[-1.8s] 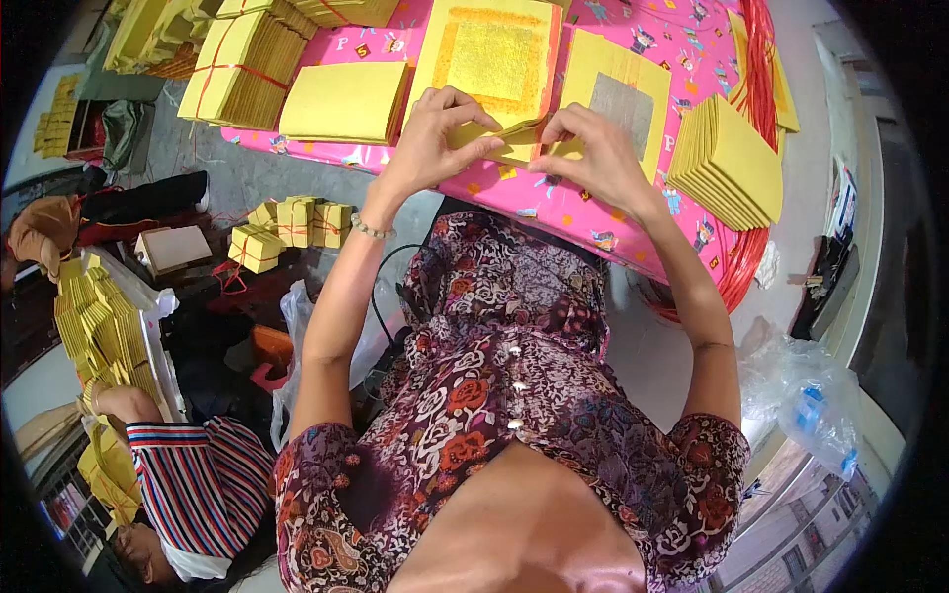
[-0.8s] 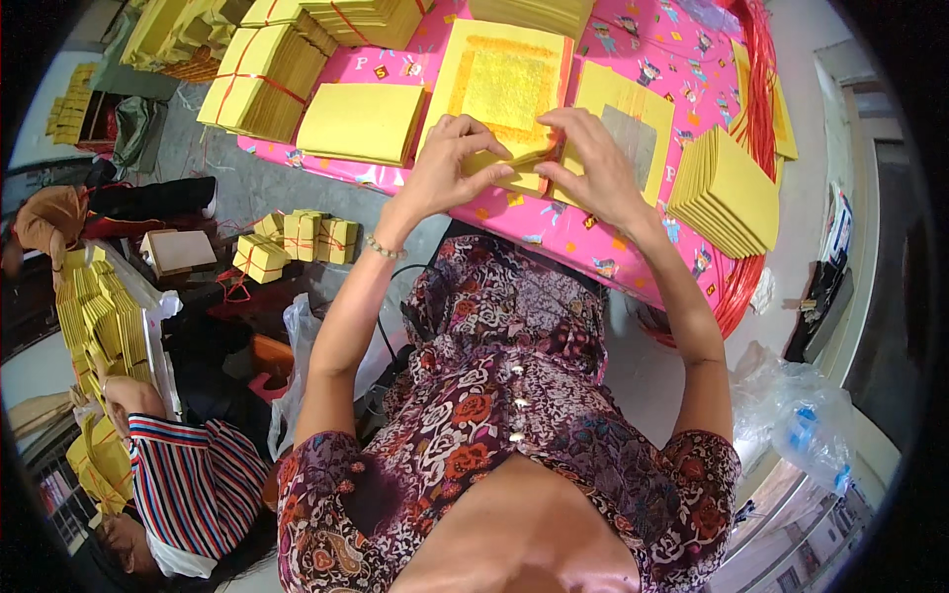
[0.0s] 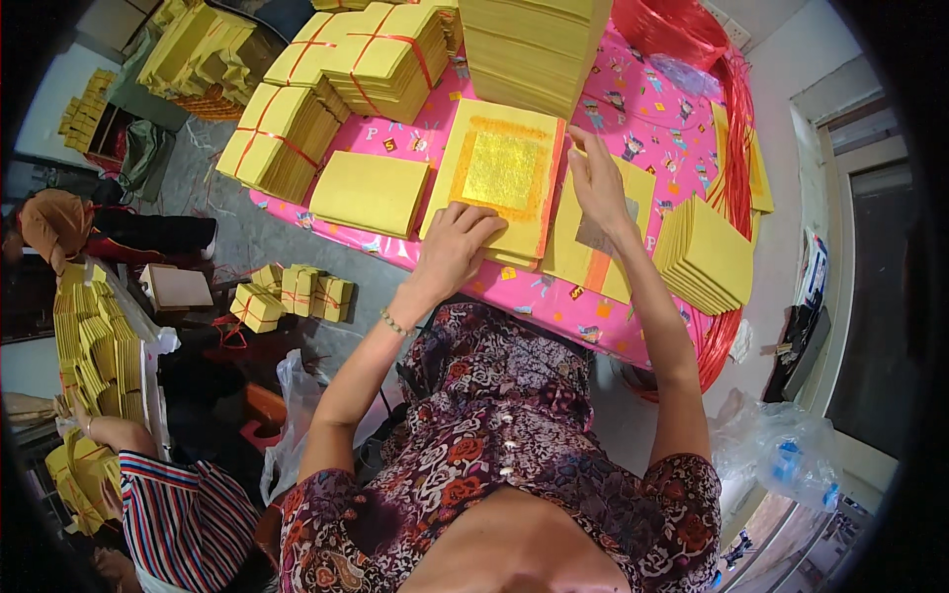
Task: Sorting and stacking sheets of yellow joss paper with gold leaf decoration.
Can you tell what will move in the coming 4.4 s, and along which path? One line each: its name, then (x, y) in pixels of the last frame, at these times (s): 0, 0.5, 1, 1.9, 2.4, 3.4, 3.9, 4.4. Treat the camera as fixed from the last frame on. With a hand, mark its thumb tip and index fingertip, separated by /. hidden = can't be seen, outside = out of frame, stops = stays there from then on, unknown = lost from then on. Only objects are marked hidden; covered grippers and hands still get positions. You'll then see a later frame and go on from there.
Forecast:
bunch of yellow joss paper sheets with gold leaf: (501, 175) (499, 176) (499, 179) (500, 182) (502, 179) (502, 179) (503, 157) (501, 136)
left hand: (478, 247)/(500, 224) (478, 248)/(501, 221) (480, 249)/(504, 220) (477, 249)/(501, 217) (479, 248)/(485, 196) (475, 250)/(450, 188) (488, 226)/(479, 171) (527, 204)/(520, 149)
right hand: (572, 149)/(568, 133) (551, 126)/(541, 112) (464, 120)/(460, 107) (441, 135)/(449, 122) (557, 175)/(553, 156) (516, 272)/(531, 233) (534, 205)/(534, 196) (542, 120)/(543, 114)

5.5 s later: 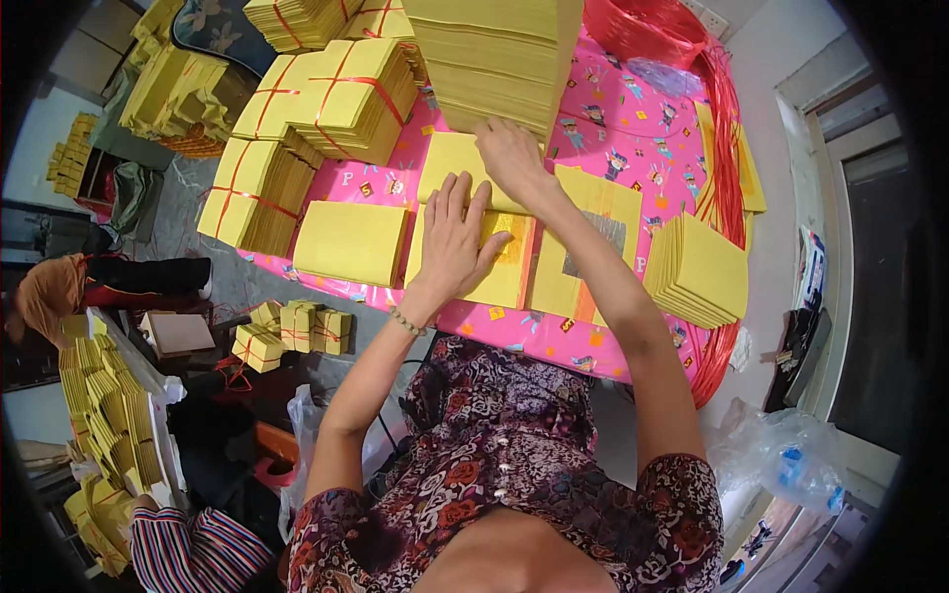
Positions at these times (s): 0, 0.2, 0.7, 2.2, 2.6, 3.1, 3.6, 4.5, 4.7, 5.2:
bunch of yellow joss paper sheets with gold leaf: (477, 168) (479, 168) (480, 169) (484, 173) (482, 174) (481, 171) (482, 172) (372, 208) (347, 228) (354, 237)
left hand: (505, 234)/(483, 182) (508, 236)/(495, 184) (514, 242)/(502, 190) (495, 253)/(480, 196) (492, 250)/(480, 196) (478, 254)/(465, 198) (467, 239)/(451, 188) (340, 218)/(318, 196) (322, 238)/(301, 221) unknown
right hand: (483, 142)/(485, 136) (481, 144)/(484, 136) (479, 144)/(481, 136) (510, 257)/(516, 201) (495, 256)/(499, 201) (482, 258)/(486, 201) (497, 226)/(492, 188) (426, 182)/(428, 150) (391, 196)/(390, 172) (392, 207)/(389, 187)

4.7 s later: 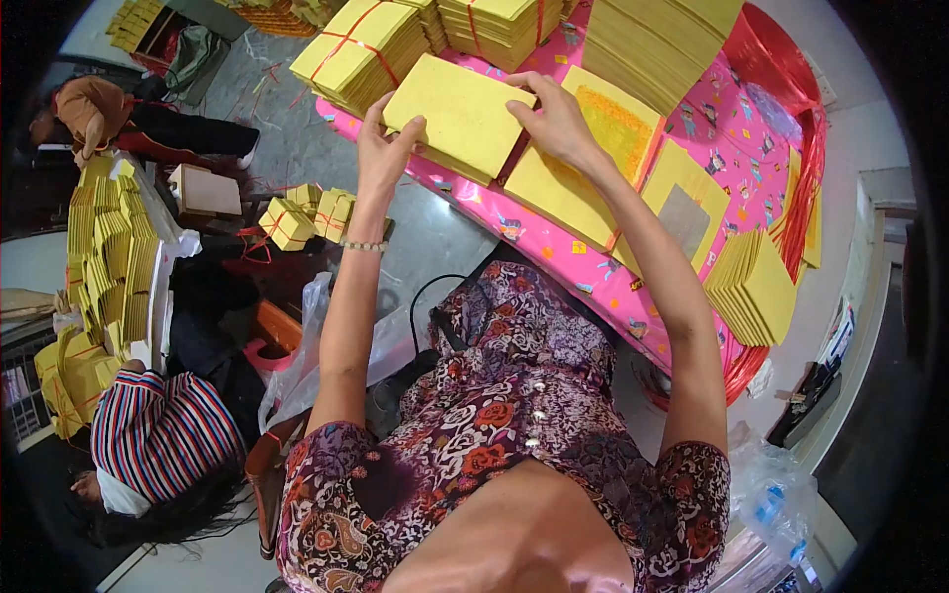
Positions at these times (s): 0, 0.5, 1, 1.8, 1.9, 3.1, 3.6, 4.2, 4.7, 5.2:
bunch of yellow joss paper sheets with gold leaf: (583, 166) (583, 166) (583, 166) (590, 152) (590, 152) (593, 150) (593, 147) (601, 139) (605, 115) (601, 115)
right hand: (511, 102)/(514, 81) (498, 116)/(500, 97) (506, 124)/(504, 98) (601, 252)/(615, 230) (602, 251)/(615, 231) (610, 223)/(609, 230) (610, 222)/(611, 231) (613, 211)/(619, 199) (649, 121)/(654, 115) (619, 97)/(615, 85)

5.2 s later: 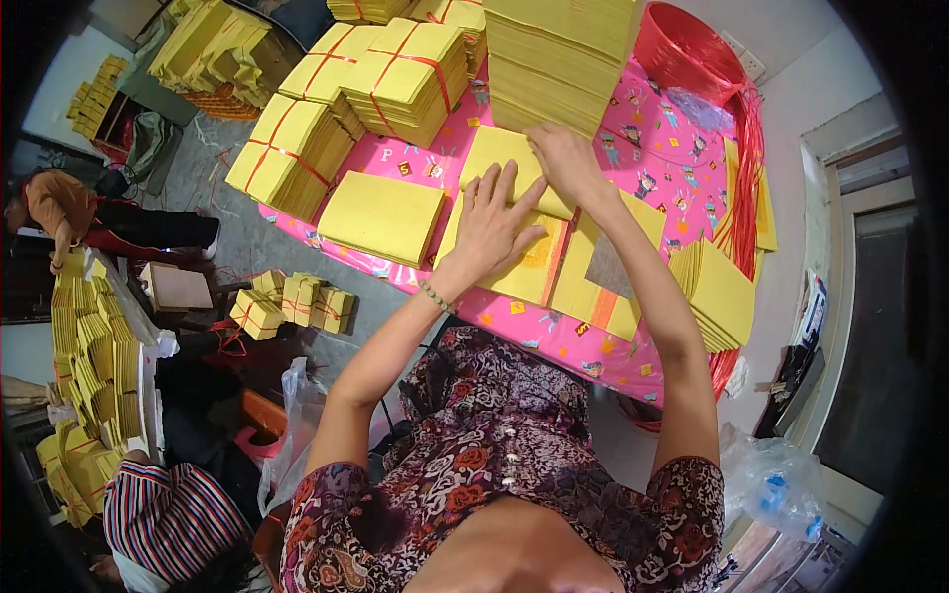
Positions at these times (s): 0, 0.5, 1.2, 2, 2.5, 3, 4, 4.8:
left hand: (542, 228)/(544, 180) (536, 226)/(533, 179) (535, 236)/(530, 188) (535, 241)/(532, 195) (529, 241)/(535, 194) (527, 242)/(530, 192) (511, 239)/(510, 186) (484, 160)/(446, 131)
right hand: (536, 145)/(531, 133) (528, 142)/(522, 134) (526, 147)/(522, 134) (530, 183)/(532, 156) (537, 263)/(542, 206) unknown

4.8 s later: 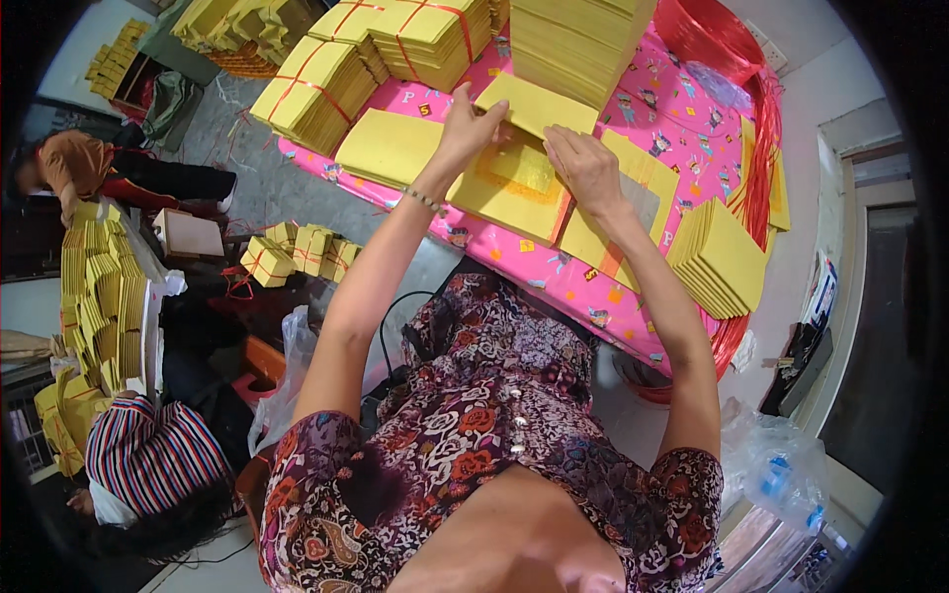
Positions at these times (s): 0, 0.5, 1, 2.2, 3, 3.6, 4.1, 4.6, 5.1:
bunch of yellow joss paper sheets with gold leaf: (537, 108) (447, 113) (402, 146) stops
bunch of yellow joss paper sheets with gold leaf: (522, 172) (522, 172) (522, 172) (522, 172) (530, 158) (530, 156) (532, 156) (533, 156) (535, 142)
left hand: (505, 108)/(470, 81) (404, 121)/(397, 103) (372, 146)/(360, 139) (397, 146)/(377, 125) (521, 234)/(530, 210) (526, 239)/(532, 209) (529, 237)/(532, 211) (530, 235)/(532, 207) (536, 211)/(530, 201)
right hand: (549, 148)/(551, 133) (501, 101)/(505, 87) (441, 123)/(446, 112) (529, 163)/(529, 153) (559, 236)/(565, 230) (561, 228)/(564, 228) (561, 232)/(563, 231) (562, 222)/(565, 223) (556, 210)/(569, 197)

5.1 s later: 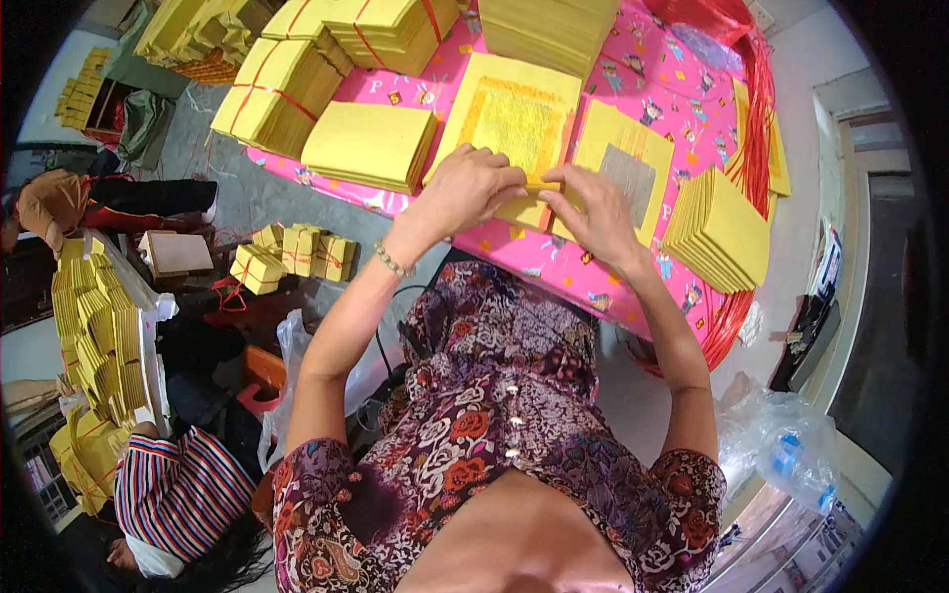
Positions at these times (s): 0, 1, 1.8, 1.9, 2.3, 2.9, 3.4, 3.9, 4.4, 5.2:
bunch of yellow joss paper sheets with gold leaf: (513, 123) (517, 102) stops
left hand: (522, 196)/(514, 185) (539, 158)/(536, 103) (542, 164)/(525, 109) (541, 169)/(521, 111) (538, 179)/(526, 120) (539, 184)/(529, 124) (538, 185)/(528, 123) (535, 187)/(524, 125) (537, 187)/(543, 129) unknown
right hand: (542, 193)/(556, 177) (528, 75)/(524, 64) (519, 80)/(517, 71) (518, 82)/(518, 72) (518, 81)/(518, 71) (519, 82)/(516, 69) (539, 170)/(540, 128) (552, 146)/(572, 148) (552, 143)/(568, 157) (547, 182)/(553, 136)

